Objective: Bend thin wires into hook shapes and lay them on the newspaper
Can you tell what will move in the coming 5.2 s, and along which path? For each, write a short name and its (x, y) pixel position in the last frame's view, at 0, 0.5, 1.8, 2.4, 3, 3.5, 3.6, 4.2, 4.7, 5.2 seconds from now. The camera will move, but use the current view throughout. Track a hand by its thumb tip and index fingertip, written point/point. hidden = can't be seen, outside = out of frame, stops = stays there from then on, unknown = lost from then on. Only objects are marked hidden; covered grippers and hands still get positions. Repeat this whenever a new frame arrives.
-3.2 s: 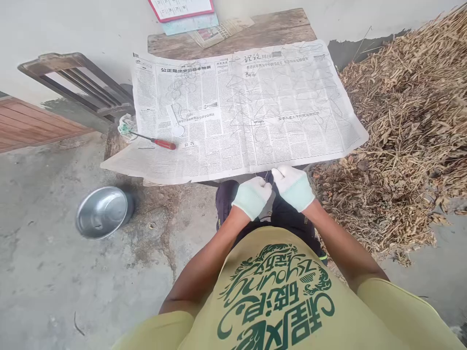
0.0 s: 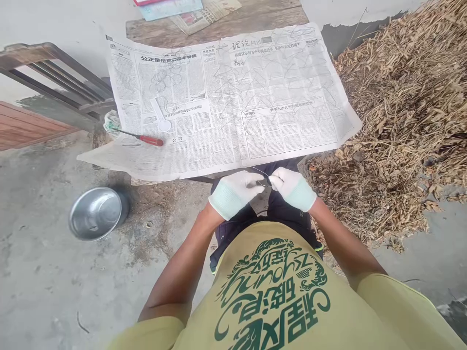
left hand: (261, 186)/(262, 181) (263, 182)/(253, 196) (265, 180)/(262, 170) (264, 190)/(255, 194) unknown
right hand: (271, 177)/(275, 188) (272, 175)/(276, 186) (276, 174)/(283, 184) (274, 174)/(283, 184) (276, 172)/(285, 182) (275, 171)/(281, 181) (276, 171)/(282, 181) (272, 171)/(279, 180) (270, 176)/(280, 185) (278, 169)/(284, 180)

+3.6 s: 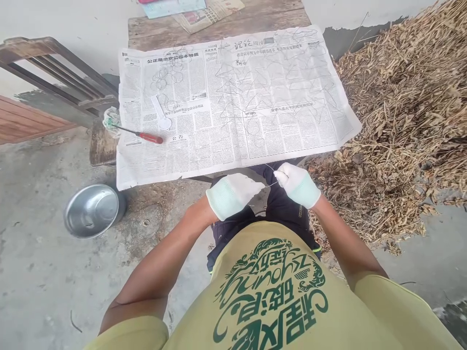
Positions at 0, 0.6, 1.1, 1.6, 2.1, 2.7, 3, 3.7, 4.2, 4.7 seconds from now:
thin metal wire: (272, 183) (271, 180) (267, 183) (268, 181) (269, 181) (262, 185) (258, 185) (260, 195) (263, 180) (266, 191)
left hand: (253, 189)/(257, 194) (267, 188)/(258, 194) (250, 191)/(249, 197) (249, 185)/(252, 179) (256, 190)/(254, 183) (244, 188)/(244, 190) (239, 188)/(240, 191) (245, 202)/(239, 208) (243, 180)/(243, 189) (252, 198)/(248, 207)
right hand: (275, 171)/(281, 181) (271, 171)/(278, 180) (270, 176)/(279, 185) (278, 169)/(283, 181) (277, 168)/(282, 181) (269, 172)/(276, 183) (267, 172)/(275, 184) (263, 178)/(274, 187) (271, 166)/(278, 178) (267, 174)/(278, 185)

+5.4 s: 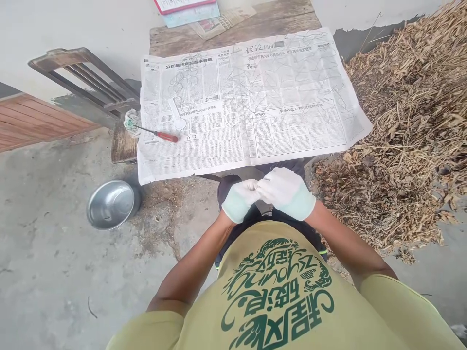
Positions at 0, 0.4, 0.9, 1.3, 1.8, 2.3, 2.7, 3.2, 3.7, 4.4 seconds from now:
thin metal wire: (258, 187) (265, 191) (269, 184) (256, 185) (269, 197) (273, 201) (275, 205) (274, 207) (266, 192) (269, 197)
left hand: (271, 188)/(265, 196) (274, 194)/(270, 200) (256, 187)/(258, 200) (258, 192)/(257, 203) (262, 196)/(267, 191) (263, 192)/(267, 192) (266, 188)/(266, 187) (259, 185)/(261, 187) (253, 186)/(256, 184) (262, 188)/(265, 186)
right hand: (261, 187)/(266, 192) (267, 174)/(271, 194) (285, 173)/(279, 164) (268, 185)/(261, 187) (266, 180)/(260, 181) (271, 180)/(267, 185) (275, 182)/(270, 186) (275, 185)/(269, 189) (277, 188)/(271, 177) (279, 191)/(270, 188)

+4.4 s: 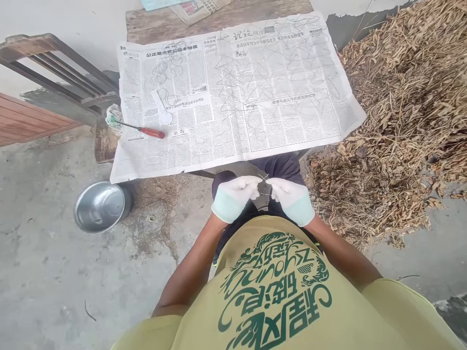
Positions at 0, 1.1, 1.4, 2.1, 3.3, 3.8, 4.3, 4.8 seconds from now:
left hand: (256, 182)/(260, 180) (262, 177)/(264, 184) (262, 183)/(265, 186) (266, 190)/(266, 191) (264, 191)/(269, 197) (258, 183)/(262, 185) (244, 176)/(255, 180) (256, 185)/(264, 190)
right hand: (274, 185)/(265, 182) (271, 188)/(263, 188) (268, 190)/(267, 201) (272, 185)/(278, 201) (271, 181)/(271, 193) (270, 183)/(267, 189) (275, 183)/(272, 191) (276, 181)/(270, 186)

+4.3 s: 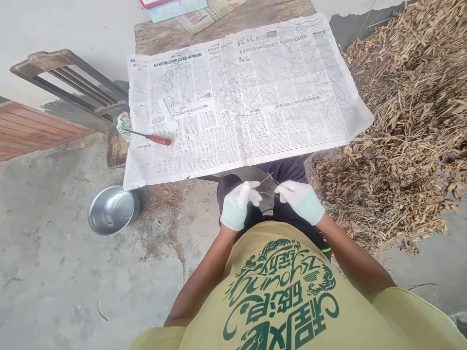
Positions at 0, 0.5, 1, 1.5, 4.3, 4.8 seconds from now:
thin metal wire: (268, 191) (270, 191) (268, 186) (245, 163) hidden hidden
left hand: (248, 182)/(259, 184) (261, 191)/(269, 195) (255, 187)/(261, 189) (242, 159)/(246, 166) (228, 167)/(234, 176) (234, 168)/(240, 177)
right hand: (280, 188)/(277, 196) (280, 186)/(275, 191) (281, 185)/(276, 191) (284, 191)/(280, 199) (256, 126)/(260, 119) (264, 142)/(270, 143)

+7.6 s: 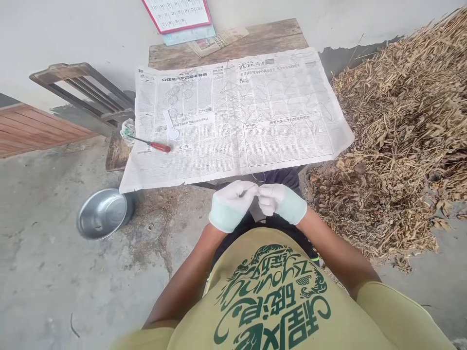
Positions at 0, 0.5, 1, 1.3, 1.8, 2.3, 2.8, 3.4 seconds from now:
thin metal wire: (259, 180) (254, 182) (255, 182) (252, 181) (257, 187) (257, 185) (259, 189) (255, 190)
left hand: (252, 188)/(257, 191) (251, 188)/(253, 193) (257, 197)/(258, 202) (263, 201)/(261, 204) (270, 209)/(268, 210) (271, 204)/(268, 209) (274, 209)/(273, 215) (269, 206)/(269, 211)
right hand: (256, 191)/(259, 196) (266, 192)/(261, 194) (267, 186)/(263, 188) (268, 185)/(264, 187) (267, 186)/(267, 189) (267, 197)/(269, 195) (268, 195)/(270, 198) (269, 182)/(267, 186)

